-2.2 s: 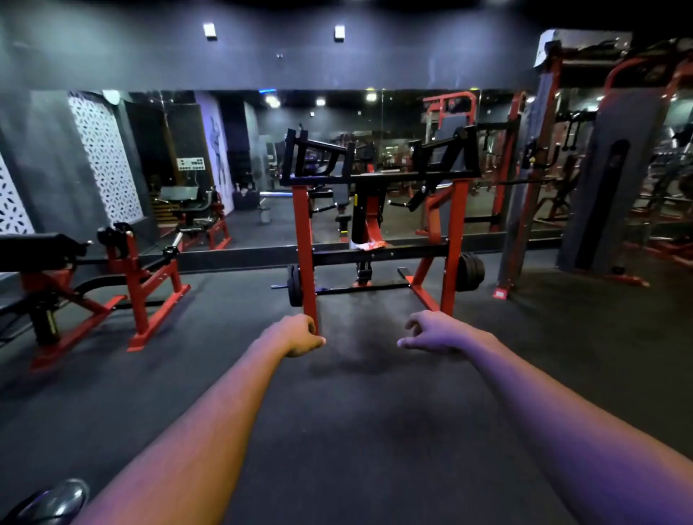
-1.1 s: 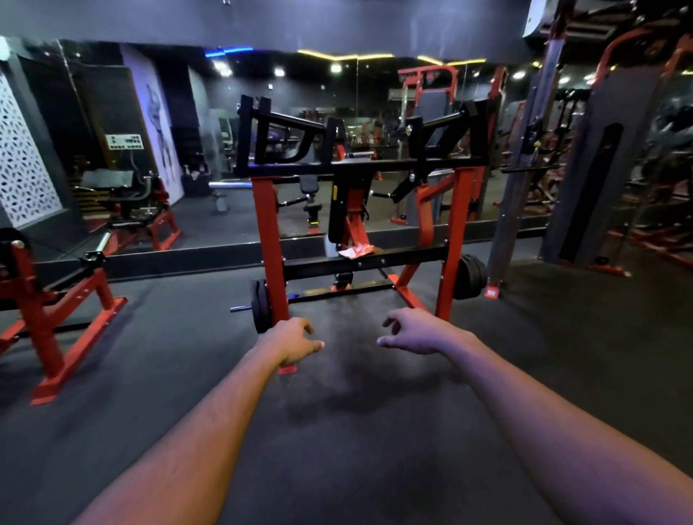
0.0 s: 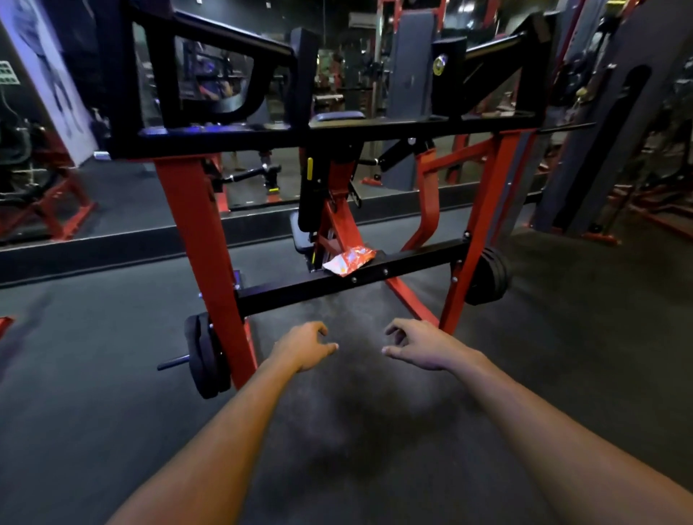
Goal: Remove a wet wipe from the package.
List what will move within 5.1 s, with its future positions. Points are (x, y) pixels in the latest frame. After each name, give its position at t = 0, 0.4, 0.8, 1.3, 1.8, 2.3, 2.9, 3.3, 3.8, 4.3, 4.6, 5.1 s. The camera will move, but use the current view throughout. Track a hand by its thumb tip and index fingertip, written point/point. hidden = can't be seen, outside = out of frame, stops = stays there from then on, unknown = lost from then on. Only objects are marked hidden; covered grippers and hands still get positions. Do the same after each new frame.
left hand: (338, 346)/(326, 337) (339, 294)/(331, 288) (341, 271)/(337, 267) (341, 262)/(337, 259) (345, 265)/(343, 264) (352, 265)/(346, 264) (354, 265)/(347, 263) (357, 267)/(351, 262) stops
right hand: (381, 351)/(385, 336) (374, 290)/(377, 285) (367, 268)/(368, 265) (357, 251)/(355, 249) (358, 252)/(353, 252) (356, 254)/(355, 256) (356, 254)/(353, 256) (360, 254)/(357, 256) (366, 254)/(366, 254) (362, 256)/(361, 256) (366, 261)/(365, 258) (364, 258)/(359, 256)

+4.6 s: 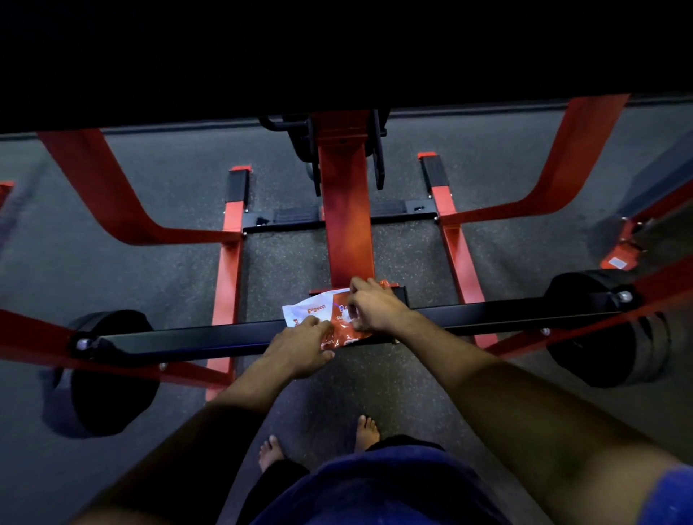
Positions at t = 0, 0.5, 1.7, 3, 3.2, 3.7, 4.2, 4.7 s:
orange and white wet wipe package: (338, 315) (338, 314) (342, 317) (344, 317) (344, 318) (352, 322) (342, 321) (342, 321)
white wet wipe: hidden (349, 311) (358, 300) (363, 292) (360, 288) (355, 291) (346, 280) (247, 299)
left hand: (332, 353)/(328, 329) (332, 353)/(329, 328) (341, 348)/(350, 307) (345, 344)/(343, 312) (340, 344)/(338, 315) (310, 328)/(330, 299) (313, 291)/(316, 281) (247, 340)/(246, 325)
right hand: (355, 326)/(354, 317) (351, 320)/(345, 309) (356, 287)/(358, 296) (376, 267)/(373, 275) (379, 262)/(376, 274) (376, 258)/(370, 268) (360, 251)/(357, 260) (253, 270)/(252, 280)

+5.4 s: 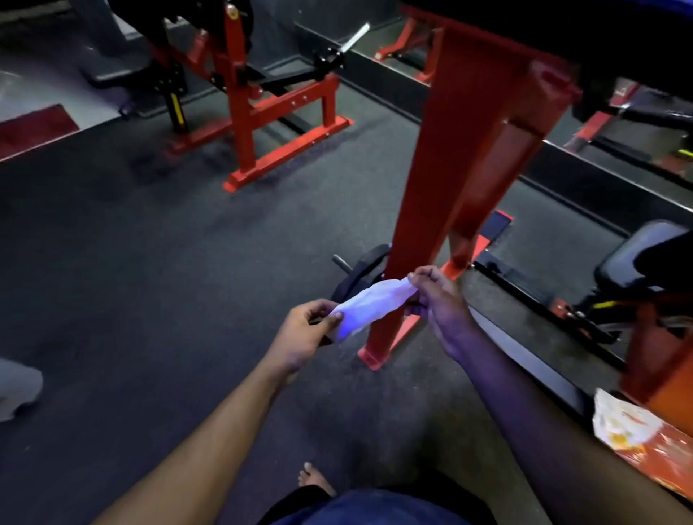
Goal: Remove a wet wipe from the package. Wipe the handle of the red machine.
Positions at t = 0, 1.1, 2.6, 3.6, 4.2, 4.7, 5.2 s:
white wet wipe: (374, 304) (198, 153) (363, 48) (481, 27) (544, 25) (586, 30) (641, 46)
left hand: (340, 316)/(346, 320) (196, 135)/(199, 140) (359, 43)/(360, 42) (480, 19)/(491, 18) (545, 18)/(553, 20) (589, 25)/(595, 23) (647, 48)/(648, 42)
right hand: (405, 277)/(413, 279) (210, 152)/(214, 154) (370, 47)/(371, 45) (488, 30)/(488, 26) (539, 30)/(551, 28) (580, 43)/(586, 26) (634, 55)/(640, 40)

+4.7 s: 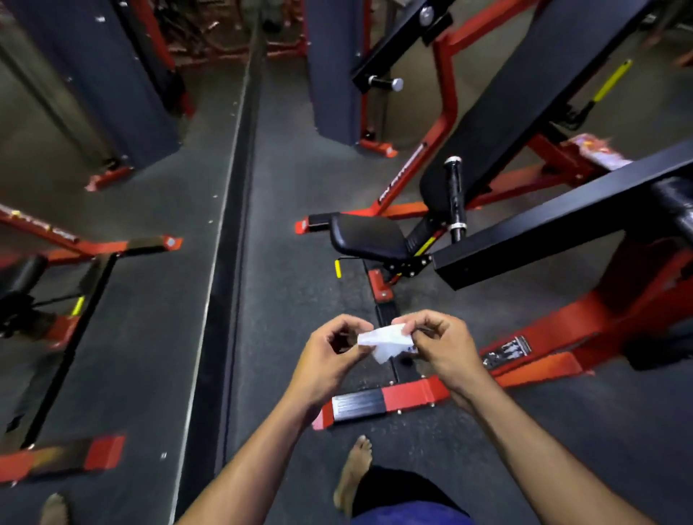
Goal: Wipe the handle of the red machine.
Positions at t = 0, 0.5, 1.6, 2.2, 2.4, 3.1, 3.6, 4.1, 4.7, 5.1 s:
white wet wipe: (387, 341) (366, 250) (415, 200) (458, 214) (456, 215) (458, 212) (459, 212) (461, 208) (461, 210) (459, 215)
left hand: (374, 343)/(371, 332) (343, 250)/(350, 246) (392, 170)/(399, 163) (441, 160)/(463, 158) (444, 152)/(463, 155) (446, 145)/(461, 152) (448, 155)/(459, 161) (445, 154)/(458, 159) (447, 147)/(455, 155) (447, 146)/(455, 153)
right hand: (407, 335)/(404, 333) (382, 253)/(381, 246) (414, 202)/(416, 200) (450, 213)/(456, 213) (452, 212)/(461, 214) (456, 209)/(461, 214) (457, 211)/(464, 213) (457, 208)/(464, 208) (456, 210)/(465, 209) (452, 215)/(460, 215)

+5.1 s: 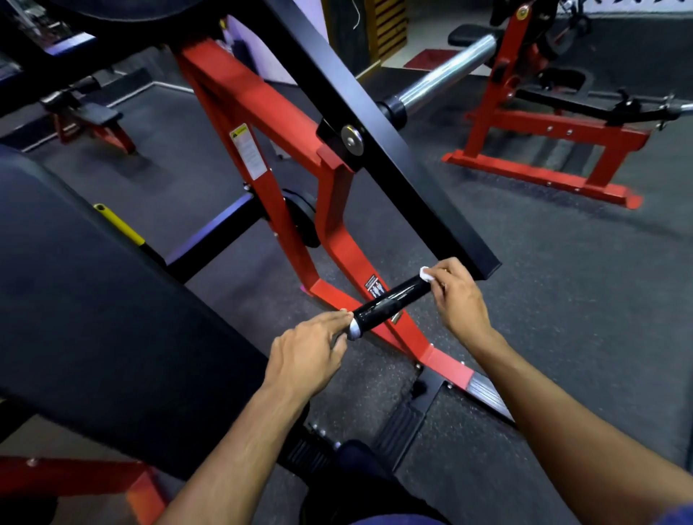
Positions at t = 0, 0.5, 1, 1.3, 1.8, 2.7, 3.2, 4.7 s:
white wet wipe: (427, 274) (422, 286) (388, 301) (366, 303) (343, 331) (422, 272) (375, 307) (420, 300)
left hand: (344, 331)/(358, 308) (344, 352)/(352, 316) (344, 358)/(344, 324) (333, 357)/(335, 338) (307, 368)/(311, 359) (342, 355)/(358, 314) (331, 348)/(357, 308) (368, 315)/(365, 309)
right hand: (431, 280)/(424, 275) (417, 286)/(412, 282) (388, 305)/(382, 299) (359, 305)/(359, 311) (350, 341)/(343, 337) (420, 274)/(421, 280) (375, 314)/(370, 312) (419, 303)/(422, 295)

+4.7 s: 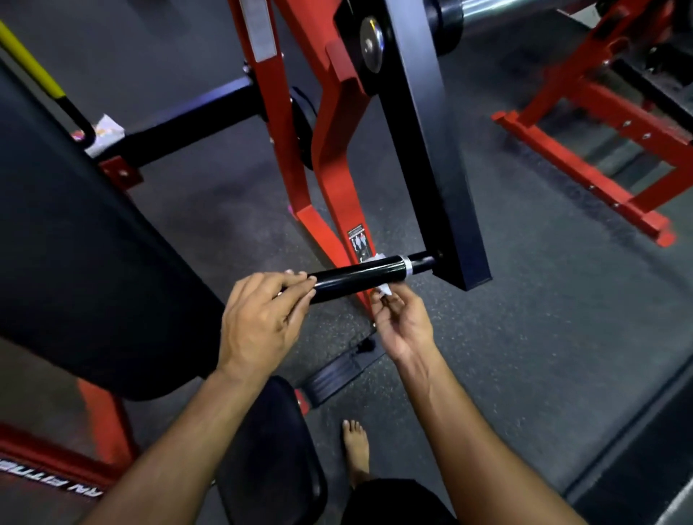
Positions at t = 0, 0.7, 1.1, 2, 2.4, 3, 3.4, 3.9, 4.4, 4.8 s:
white wet wipe: (381, 286) (383, 293) (364, 298) (342, 304) (342, 297) (308, 265) (373, 255) (392, 258) (325, 273) hidden
left hand: (306, 290)/(307, 281) (305, 292)/(310, 280) (297, 301)/(308, 284) (264, 309)/(281, 292) (259, 310)/(281, 295) (265, 313)/(279, 287) (272, 309)/(288, 283) (268, 310)/(287, 283) (263, 316)/(282, 286) (264, 314)/(284, 285)
right hand: (379, 289)/(386, 282) (386, 291)/(385, 282) (363, 295)/(362, 289) (337, 300)/(333, 292) (357, 291)/(342, 288) (321, 267)/(309, 276) (388, 253)/(373, 259) (411, 276)/(388, 256) (356, 290)/(333, 267) (385, 250)/(384, 265)

